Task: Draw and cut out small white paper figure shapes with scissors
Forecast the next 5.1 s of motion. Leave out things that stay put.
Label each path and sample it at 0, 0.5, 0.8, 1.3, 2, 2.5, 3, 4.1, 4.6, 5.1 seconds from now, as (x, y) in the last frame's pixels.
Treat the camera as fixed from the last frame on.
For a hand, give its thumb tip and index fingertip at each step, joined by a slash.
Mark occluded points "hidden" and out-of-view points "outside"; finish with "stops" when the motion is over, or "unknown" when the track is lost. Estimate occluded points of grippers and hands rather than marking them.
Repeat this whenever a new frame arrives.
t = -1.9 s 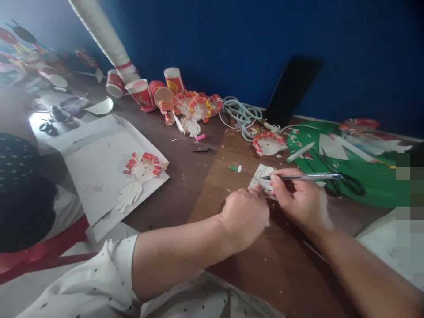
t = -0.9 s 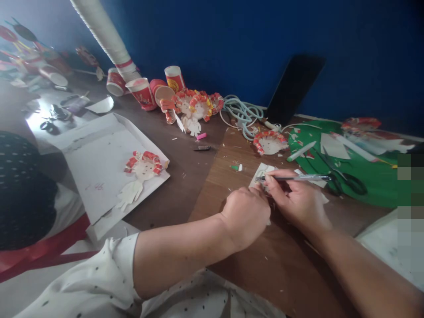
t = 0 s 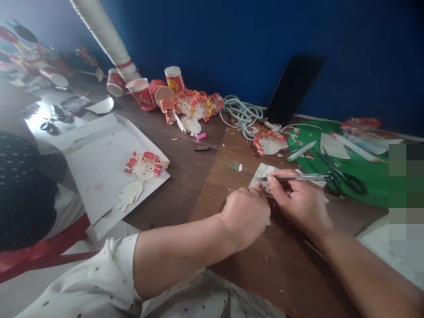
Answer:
black and clear pen: (296, 178) (306, 176) (306, 174) (301, 174) (295, 178) (298, 174) (299, 173) (303, 185) (297, 189) (295, 191)
right hand: (271, 178)/(268, 177) (275, 176)/(274, 173) (276, 173)/(276, 171) (274, 174)/(274, 172) (270, 178)/(269, 176) (272, 175)/(272, 174) (273, 174)/(274, 171) (289, 171)/(287, 160) (281, 177)/(280, 170) (279, 176)/(278, 170)

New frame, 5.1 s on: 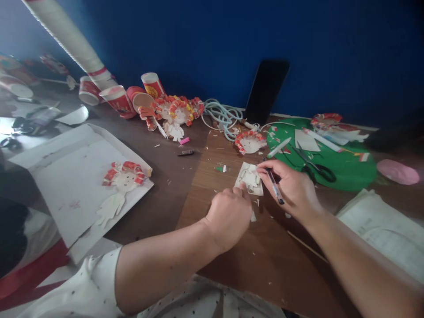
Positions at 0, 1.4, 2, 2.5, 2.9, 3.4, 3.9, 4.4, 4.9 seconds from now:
black and clear pen: (275, 185) (267, 186) (277, 219) (270, 219) (271, 218) (272, 217) (296, 205) (282, 164) (273, 163)
left hand: (240, 202)/(243, 184) (249, 200)/(249, 189) (252, 202)/(253, 187) (251, 203)/(253, 184) (251, 203)/(253, 185) (251, 202)/(253, 184) (251, 201)/(251, 189) (258, 201)/(250, 182) (256, 199)/(250, 190)
right hand: (260, 174)/(259, 168) (263, 174)/(259, 166) (273, 201)/(260, 200) (274, 204)/(261, 201) (274, 204)/(261, 201) (275, 202)/(261, 197) (274, 190)/(267, 183) (261, 168)/(253, 167) (254, 169)/(250, 170)

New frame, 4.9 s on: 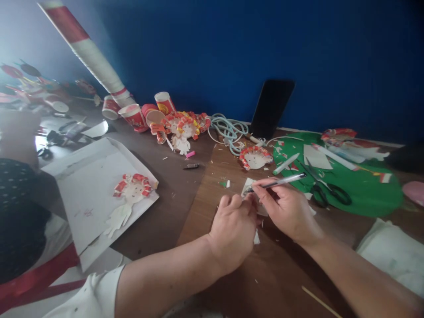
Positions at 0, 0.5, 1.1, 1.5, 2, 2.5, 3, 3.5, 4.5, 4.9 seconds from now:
right hand: (257, 187)/(254, 187) (254, 187)/(253, 189) (255, 186)/(253, 187) (256, 184)/(253, 187) (257, 182)/(255, 186) (259, 181)/(257, 184) (261, 181)/(257, 181) (257, 182)/(254, 186) (260, 181)/(258, 181) (262, 180)/(259, 179)

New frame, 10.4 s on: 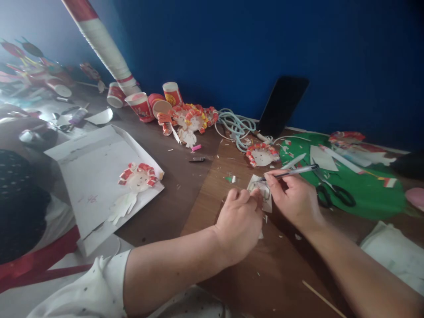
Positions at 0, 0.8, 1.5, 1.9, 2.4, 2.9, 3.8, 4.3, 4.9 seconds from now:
black and clear pen: (288, 174) (291, 172) (289, 173) (292, 173) (326, 173) (340, 185) (333, 186) stops
white paper figure cutout: (262, 193) (262, 193) (262, 193) (262, 193) (262, 191) (261, 192) (281, 234) stops
left hand: (261, 214)/(257, 204) (259, 214)/(258, 201) (260, 212)/(258, 198) (260, 213)/(258, 200) (260, 214)/(259, 202) (263, 212)/(262, 200) (280, 231)/(285, 220) (241, 179)/(242, 183) (249, 189)/(247, 190)
right hand: (268, 176)/(267, 176) (269, 174)/(269, 174) (269, 174)/(268, 174) (270, 174)/(268, 173) (294, 169)/(287, 164) (332, 181)/(320, 166) (306, 194)/(298, 180) (289, 205)/(285, 199) (274, 204)/(275, 184)

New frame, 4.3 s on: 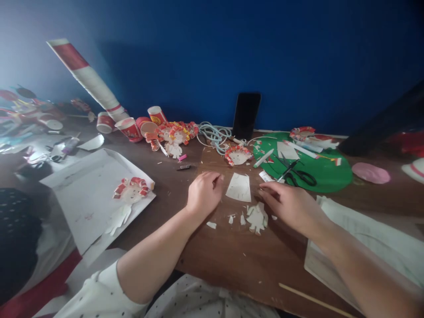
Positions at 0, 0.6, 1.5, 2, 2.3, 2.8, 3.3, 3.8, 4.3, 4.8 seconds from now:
small white paper piece: (238, 187) (239, 188) (254, 163) (252, 133) (258, 129) (251, 139) (248, 143) (240, 165) (243, 193) (241, 191)
left hand: (220, 177)/(223, 181) (229, 185)/(229, 187) (226, 168)/(228, 169) (246, 137)/(242, 135) (240, 141)/(237, 136) (242, 147)/(240, 150) (237, 147)/(236, 148) (222, 147)/(225, 139) (233, 189)/(237, 188) (233, 206)/(234, 207)
right hand: (261, 191)/(259, 188) (251, 194)/(250, 177) (268, 171)/(267, 160) (262, 142)/(261, 134) (267, 137)/(267, 132) (260, 145)/(260, 138) (258, 146)/(257, 139) (252, 169)/(245, 162) (264, 205)/(265, 199) (266, 216)/(262, 199)

